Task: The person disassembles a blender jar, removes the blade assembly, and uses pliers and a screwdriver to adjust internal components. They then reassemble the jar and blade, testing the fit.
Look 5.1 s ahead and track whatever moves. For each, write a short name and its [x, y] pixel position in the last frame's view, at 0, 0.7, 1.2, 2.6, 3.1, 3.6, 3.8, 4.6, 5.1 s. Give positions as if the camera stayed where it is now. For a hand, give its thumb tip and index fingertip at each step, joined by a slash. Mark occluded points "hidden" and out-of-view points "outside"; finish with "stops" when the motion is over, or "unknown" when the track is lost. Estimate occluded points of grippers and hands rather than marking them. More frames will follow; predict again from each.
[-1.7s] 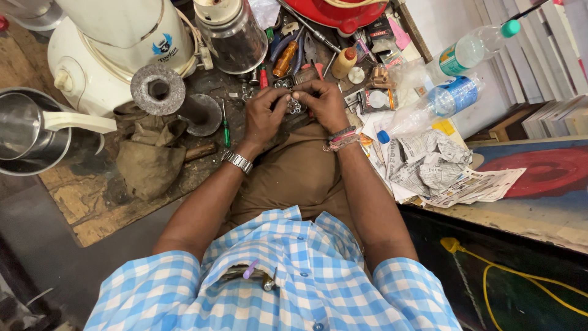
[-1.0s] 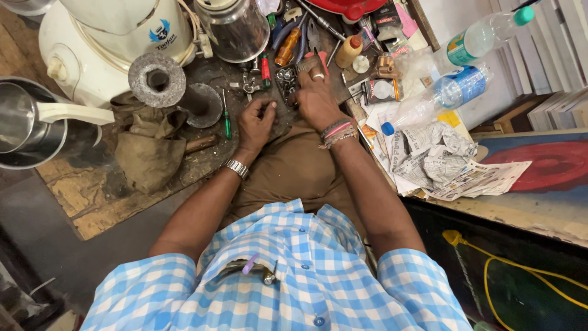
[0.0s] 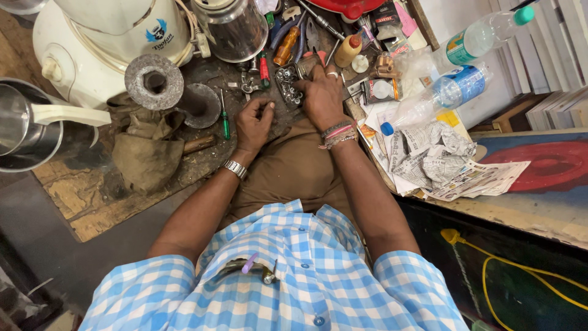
left hand: [273, 103]/[272, 101] [272, 103]/[272, 101] [273, 103]/[272, 100] [271, 101]/[271, 98] [271, 103]/[271, 100] [274, 108]/[268, 105] [279, 94]/[275, 89] [267, 79]/[271, 83] [251, 96]/[252, 96]
right hand: [308, 92]/[295, 85] [305, 92]/[297, 91] [298, 91]/[292, 88] [295, 78]/[294, 66] [294, 80]/[295, 70] [295, 81]/[295, 71] [294, 81]/[293, 71] [293, 85]/[293, 65] [291, 85]/[292, 74]

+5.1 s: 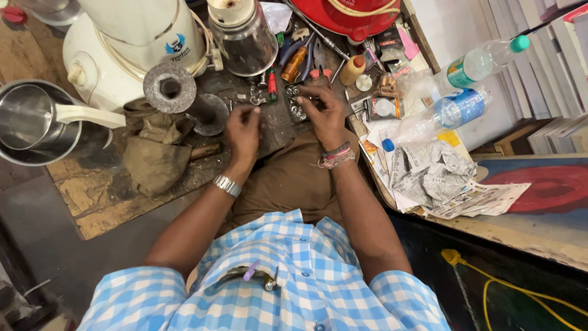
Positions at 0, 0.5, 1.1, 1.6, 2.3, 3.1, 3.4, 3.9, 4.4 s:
metal blender blade assembly with shaft: [254, 99] [252, 100] [258, 92] [267, 88] [269, 89] [266, 98] [255, 100] [257, 99] [272, 105]
left hand: [260, 109]/[261, 109] [259, 108]/[247, 104] [264, 111]/[263, 112] [269, 110]/[268, 109] [270, 111]/[269, 109] [255, 101]/[261, 96] [245, 106]/[250, 101] [246, 102]/[250, 98] [263, 106]/[267, 102]
right hand: [298, 100]/[300, 89] [295, 101]/[297, 90] [275, 95]/[276, 84] [284, 95]/[283, 81] [290, 97]/[286, 83] [325, 91]/[324, 81] [299, 114]/[295, 109] [284, 119]/[284, 116] [288, 109]/[289, 99]

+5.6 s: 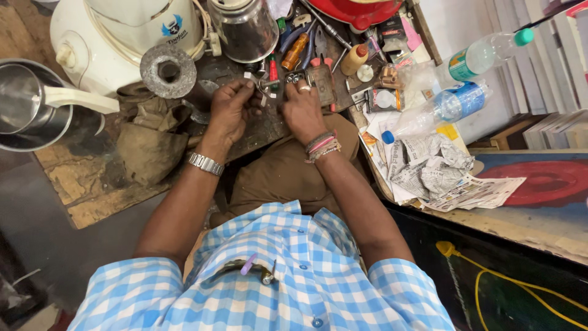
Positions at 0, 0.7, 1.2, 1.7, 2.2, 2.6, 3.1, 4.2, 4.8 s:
metal blender blade assembly with shaft: [262, 87] [263, 87] [277, 90] [274, 94] [272, 91] [277, 90] [267, 82] [266, 52] [269, 53]
small yellowish oil bottle with red nozzle: [354, 59] [354, 59] [354, 59] [354, 59] [354, 59] [354, 59] [354, 59] [346, 22] [306, 28]
left hand: [252, 84]/[256, 84] [255, 87]/[259, 83] [267, 89]/[270, 86] [263, 93]/[265, 88] [262, 95]/[265, 89] [263, 91]/[267, 84] [253, 83]/[255, 76] [256, 52]/[260, 45] [261, 53]/[263, 46]
right hand: [283, 110]/[282, 109] [290, 92]/[290, 86] [292, 93]/[292, 83] [289, 100]/[289, 88] [290, 100]/[287, 90] [313, 94]/[314, 83] [354, 62]/[371, 50] [337, 41]/outside [322, 28]/outside

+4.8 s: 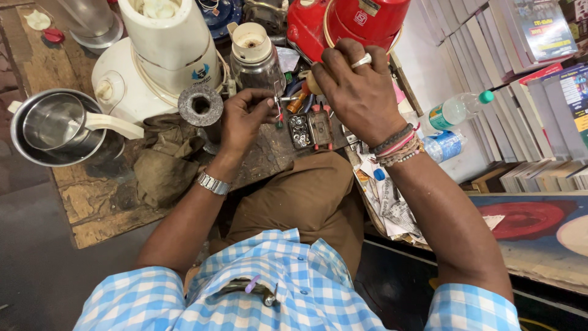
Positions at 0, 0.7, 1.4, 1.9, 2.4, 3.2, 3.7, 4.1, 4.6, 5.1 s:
steel blender jar with cream base and handle: [256, 61] [256, 61] [256, 61] [256, 61] [255, 63] [307, 93] [305, 92] [299, 128] [298, 137] [311, 119]
metal blender blade assembly with shaft: [277, 100] [279, 101] [268, 102] [265, 105] [276, 98] hidden hidden hidden hidden hidden
small yellowish oil bottle with red nozzle: [315, 83] [314, 83] [347, 106] [349, 103] [360, 98] stops
left hand: [271, 100]/[273, 95] [271, 100]/[274, 95] [261, 104]/[261, 100] [255, 107]/[255, 106] [270, 105]/[269, 100] [309, 93]/[314, 89] [295, 104]/[297, 95] [311, 138]/[314, 107] [318, 141]/[322, 111] [312, 128]/[318, 102]
right hand: [326, 83]/[321, 63] [326, 85]/[321, 68] [342, 112]/[355, 92] [359, 97]/[367, 77] [249, 67]/[255, 48] [337, 93]/[318, 81] [347, 95]/[329, 79] [311, 137]/[358, 74] [297, 148]/[351, 82] [346, 112]/[347, 92]

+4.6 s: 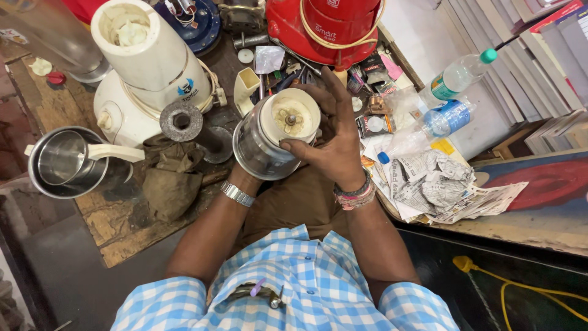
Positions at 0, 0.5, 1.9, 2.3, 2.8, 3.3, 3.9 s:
steel blender jar with cream base and handle: [274, 135] [288, 115] [291, 144] [277, 148] [258, 155] [260, 166] [256, 154]
left hand: [309, 134]/[308, 103] [298, 122]/[299, 95] [302, 151]/[308, 124] [295, 142]/[299, 120] [286, 159]/[286, 136] [281, 166]/[282, 146] [279, 149]/[281, 131]
right hand: [283, 145]/[326, 68] [334, 99]/[334, 78] [329, 118]/[316, 126] [329, 136]/[335, 123] [328, 114]/[334, 115] [322, 121]/[320, 115] [303, 123]/[304, 118]

